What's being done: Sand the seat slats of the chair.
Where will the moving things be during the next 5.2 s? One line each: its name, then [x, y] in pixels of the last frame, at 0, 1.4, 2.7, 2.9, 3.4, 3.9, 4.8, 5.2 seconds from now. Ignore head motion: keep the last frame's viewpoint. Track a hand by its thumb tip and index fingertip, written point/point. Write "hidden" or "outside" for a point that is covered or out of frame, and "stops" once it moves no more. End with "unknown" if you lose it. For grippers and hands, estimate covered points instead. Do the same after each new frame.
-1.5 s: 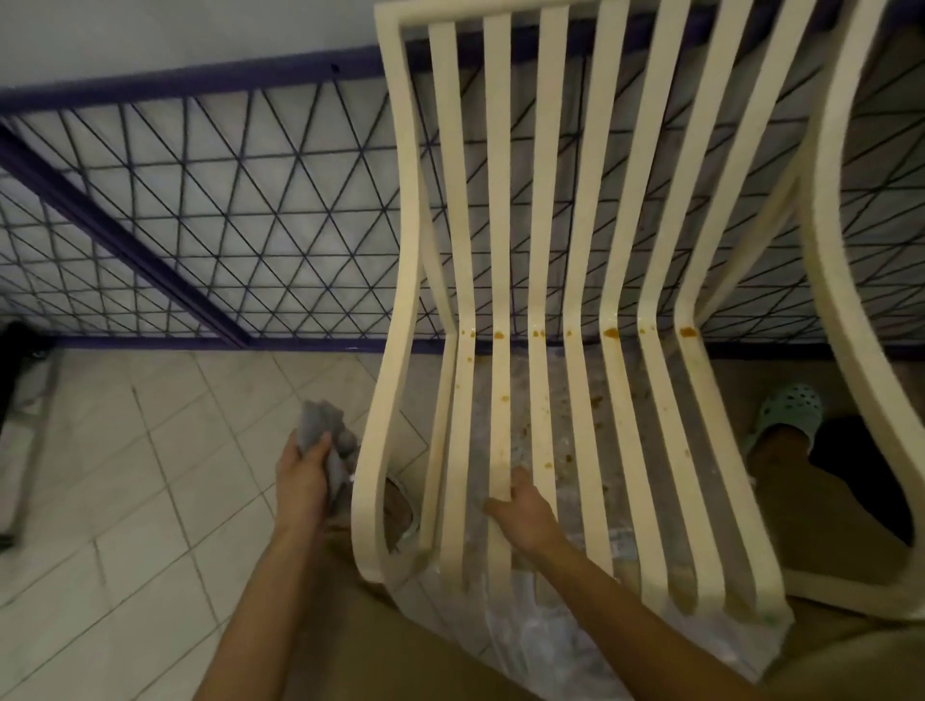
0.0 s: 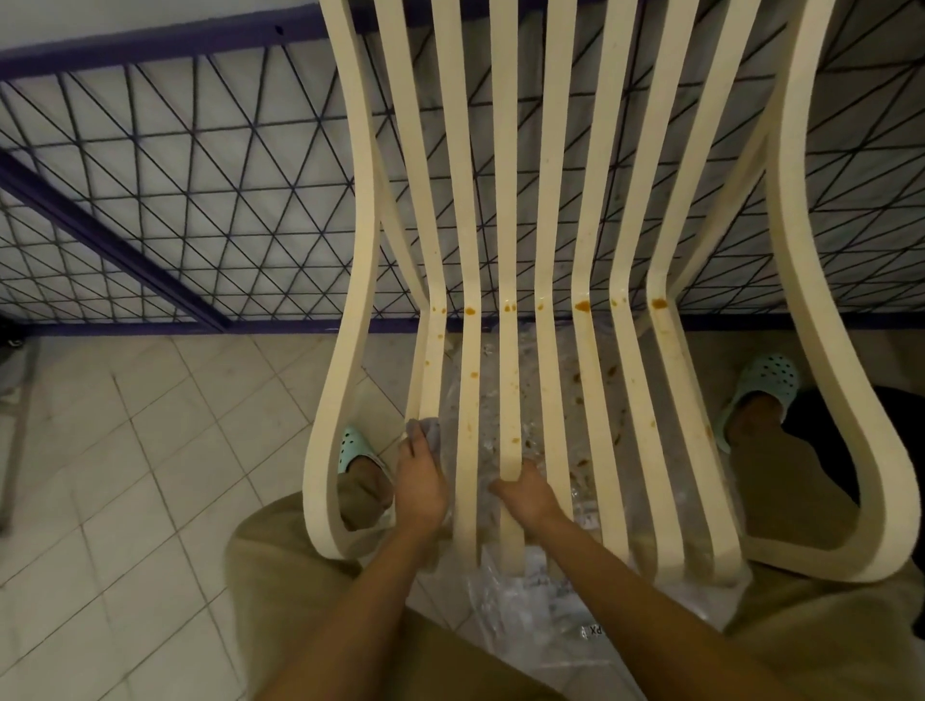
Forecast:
gray sandpaper sheet: [425, 435] [446, 302] [414, 472] [451, 467] [470, 429] [448, 454] [452, 420] [456, 429]
left hand: [434, 449]/[411, 416] [452, 341]/[451, 305] [437, 496]/[445, 452] [446, 460]/[459, 454] [441, 434]/[454, 425] [417, 423]/[427, 431] [419, 408]/[426, 429] [422, 408]/[426, 426]
right hand: [487, 485]/[504, 464] [493, 449]/[491, 448] [499, 479]/[494, 457] [467, 476]/[470, 443] [484, 438]/[467, 418] [441, 494]/[454, 443] [457, 461]/[458, 409] [457, 471]/[449, 428]

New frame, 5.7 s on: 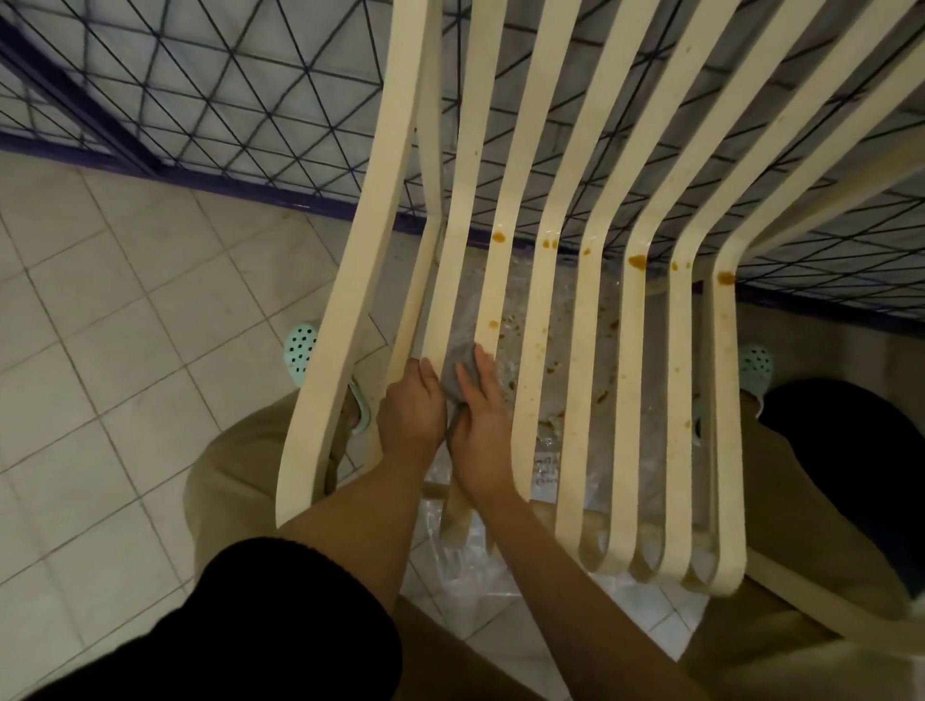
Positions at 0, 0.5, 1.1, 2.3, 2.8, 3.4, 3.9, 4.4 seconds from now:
gray sandpaper sheet: [460, 374] [465, 367] [461, 375] [467, 391] [492, 292] [465, 445] [522, 260] [488, 242]
left hand: [424, 358]/[424, 376] [426, 358]/[426, 377] [425, 358]/[425, 377] [425, 355]/[430, 379] [424, 359]/[432, 388] [446, 355]/[421, 324] [463, 329]/[444, 283] [457, 320]/[436, 275]
right hand: [467, 403]/[464, 359] [467, 391]/[469, 349] [465, 403]/[467, 361] [466, 424]/[480, 376] [491, 307]/[500, 263] [478, 469]/[473, 417] [533, 254]/[523, 234] [495, 250]/[494, 249]

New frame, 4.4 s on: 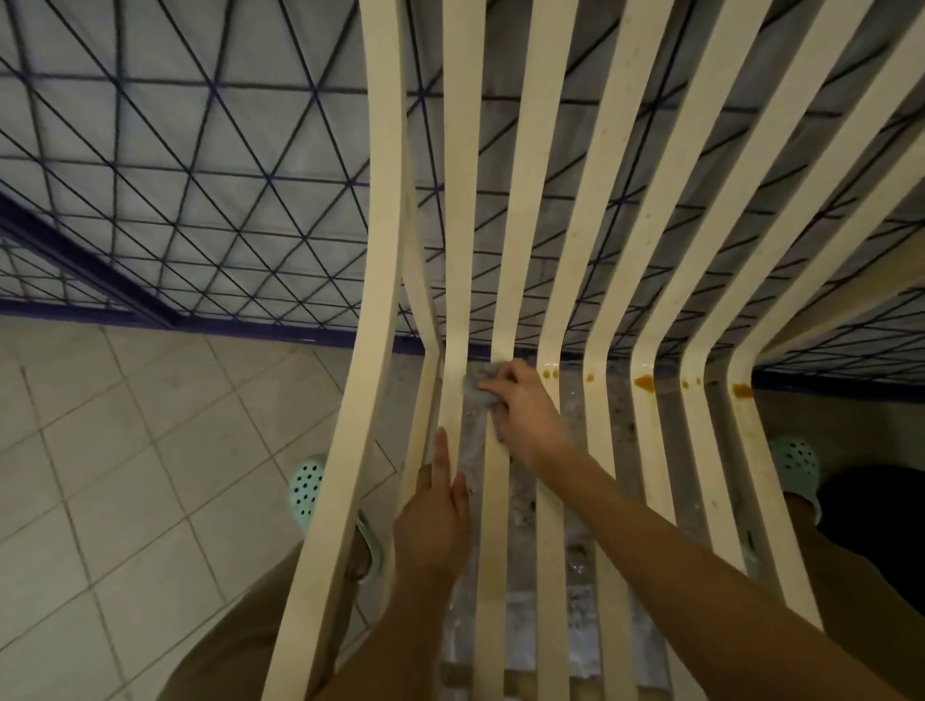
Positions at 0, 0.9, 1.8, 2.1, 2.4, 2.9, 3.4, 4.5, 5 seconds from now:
gray sandpaper sheet: [484, 384] [488, 562] [564, 678] [563, 697] [556, 628] [558, 486] [554, 381] [550, 442] [558, 585]
left hand: [460, 471]/[434, 425] [458, 516]/[437, 467] [467, 657]/[473, 591] [475, 641]/[477, 583] [502, 595]/[485, 539] [509, 485]/[490, 437] [522, 466]/[495, 423] [510, 485]/[495, 442] [507, 580]/[486, 522]
right hand: [493, 390]/[491, 393] [496, 562]/[512, 580] outside/[551, 662] outside outside/[538, 629] [561, 559]/[540, 486] [558, 440]/[545, 380] [540, 510]/[543, 444] [545, 679]/[537, 598]

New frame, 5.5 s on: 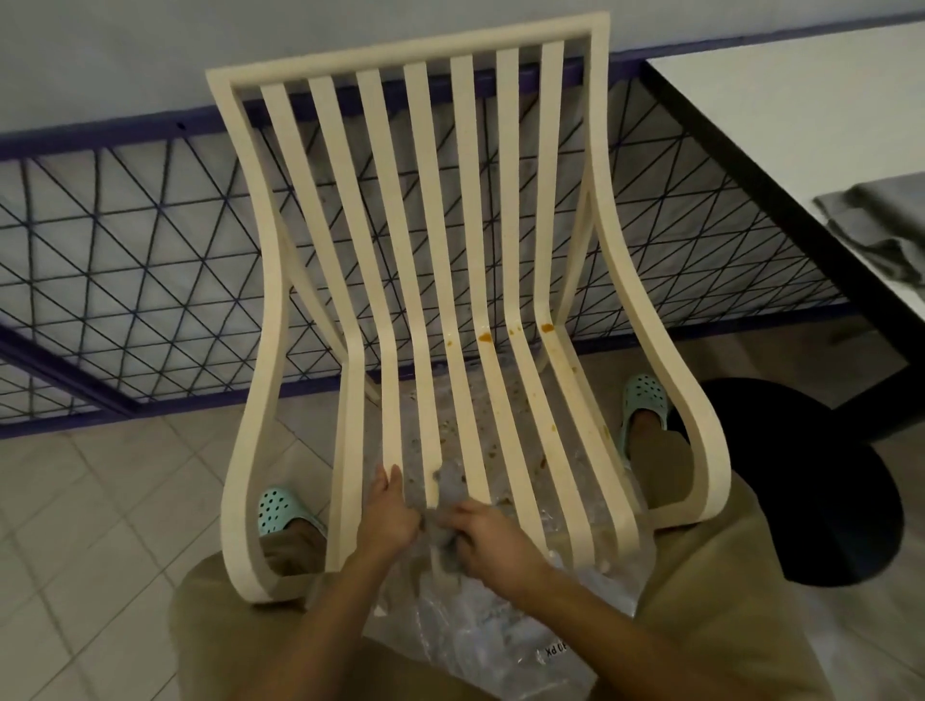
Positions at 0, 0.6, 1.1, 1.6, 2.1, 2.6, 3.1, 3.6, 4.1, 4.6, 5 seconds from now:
gray sandpaper sheet: [445, 513] [482, 496] [456, 504] [405, 508] [422, 520] [442, 545] [423, 453] [426, 489] [424, 387] [415, 360] [418, 418]
left hand: [413, 497]/[393, 460] [435, 504]/[425, 465] [400, 500]/[390, 469] [382, 488]/[399, 474] [403, 491]/[413, 492] [420, 544]/[413, 528] [378, 487]/[378, 473] [397, 465]/[380, 438] [408, 450]/[382, 429] [403, 457]/[380, 433] [400, 458]/[379, 434]
right hand: [460, 532]/[433, 515] [495, 547]/[468, 507] [451, 561]/[422, 525] [416, 492]/[398, 490] [410, 492]/[420, 500] [429, 534]/[439, 524] [429, 455]/[423, 435] [433, 522]/[414, 483] [430, 409]/[423, 386] [424, 375]/[419, 356] [424, 432]/[423, 405]

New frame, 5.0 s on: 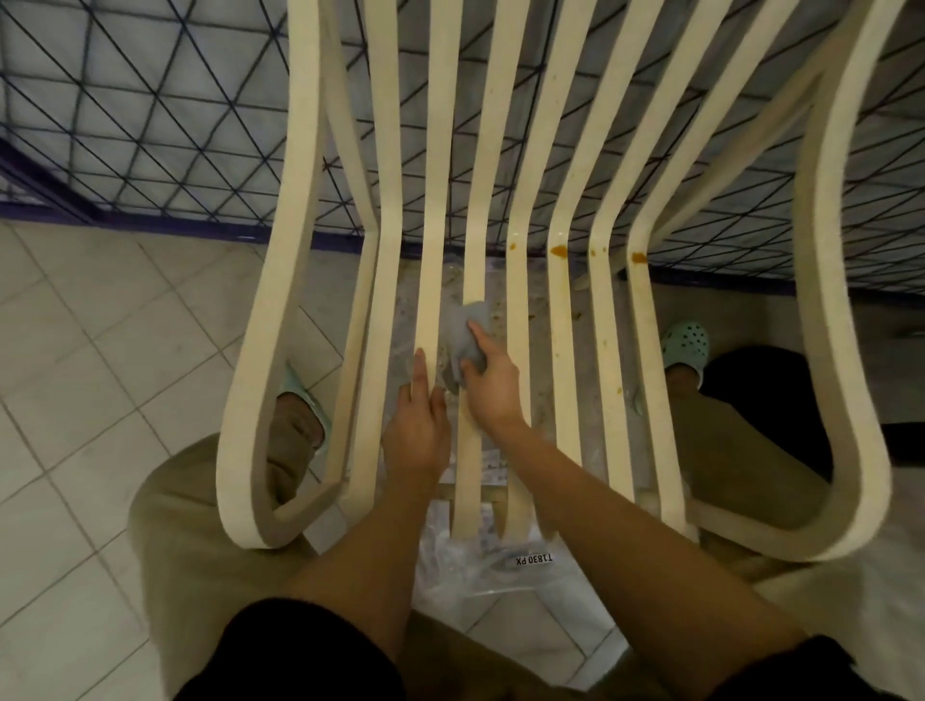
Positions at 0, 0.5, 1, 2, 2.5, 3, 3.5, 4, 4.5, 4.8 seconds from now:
gray sandpaper sheet: [465, 338] [472, 443] [474, 370] [466, 293] [469, 413] [468, 462] [470, 355] [474, 235] [442, 241] [444, 241]
left hand: [438, 385]/[415, 348] [433, 383]/[417, 348] [432, 384]/[415, 347] [433, 383]/[413, 348] [429, 384]/[415, 348] [420, 381]/[410, 346] [434, 393]/[421, 353] [428, 385]/[417, 344] [416, 381]/[396, 335] [398, 371]/[367, 332]
right hand: [470, 359]/[472, 323] [469, 473]/[474, 427] [469, 387]/[474, 353] [472, 308]/[475, 285] [471, 430]/[468, 401] [473, 480]/[469, 446] [484, 355]/[469, 362] [473, 249]/[467, 232] [441, 272]/[417, 253] [444, 269]/[424, 247]

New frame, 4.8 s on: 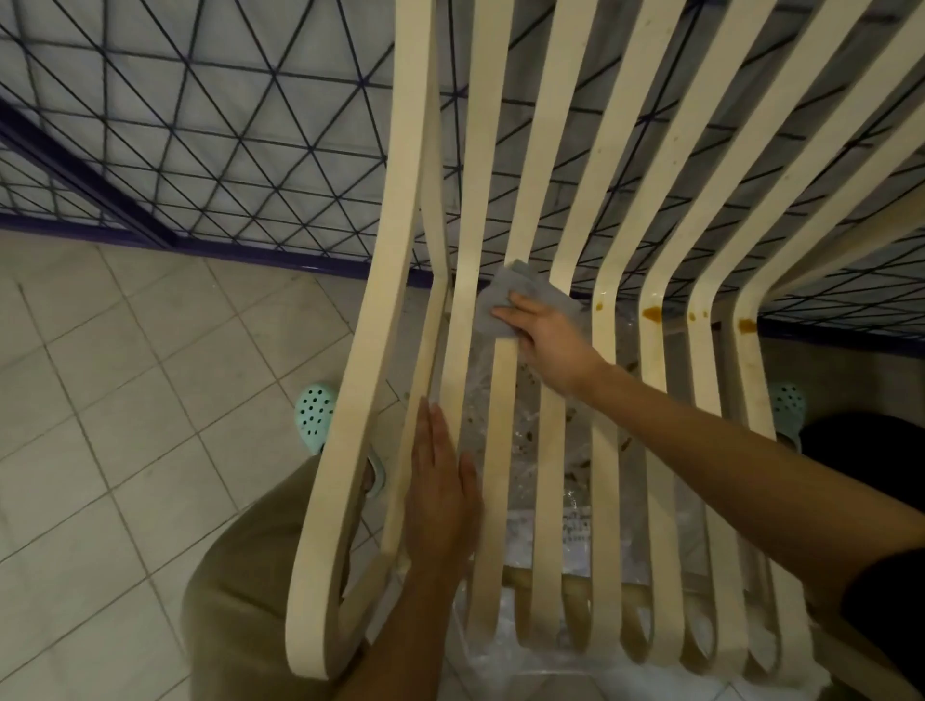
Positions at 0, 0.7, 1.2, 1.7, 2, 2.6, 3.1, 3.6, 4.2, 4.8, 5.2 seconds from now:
gray sandpaper sheet: [520, 301] [508, 351] [512, 486] [496, 579] [588, 599] [594, 559] [606, 483] [593, 455] [597, 337] [591, 316] [593, 347]
left hand: [467, 448]/[435, 403] [459, 446]/[433, 403] [466, 444]/[444, 417] [449, 490]/[435, 453] [464, 508]/[476, 472] [540, 514]/[543, 468] [561, 476]/[558, 426] [556, 475]/[550, 427] [557, 478]/[552, 427] [553, 477]/[550, 428] [550, 475]/[546, 425]
right hand: [519, 331]/[498, 306] [499, 381]/[484, 354] [442, 556]/[439, 504] [491, 628]/[457, 589] [586, 615]/[580, 570] [578, 583]/[624, 527] [605, 483]/[591, 486] [590, 437]/[594, 452] [593, 332]/[599, 337] [605, 293]/[601, 306] [592, 339]/[591, 353]

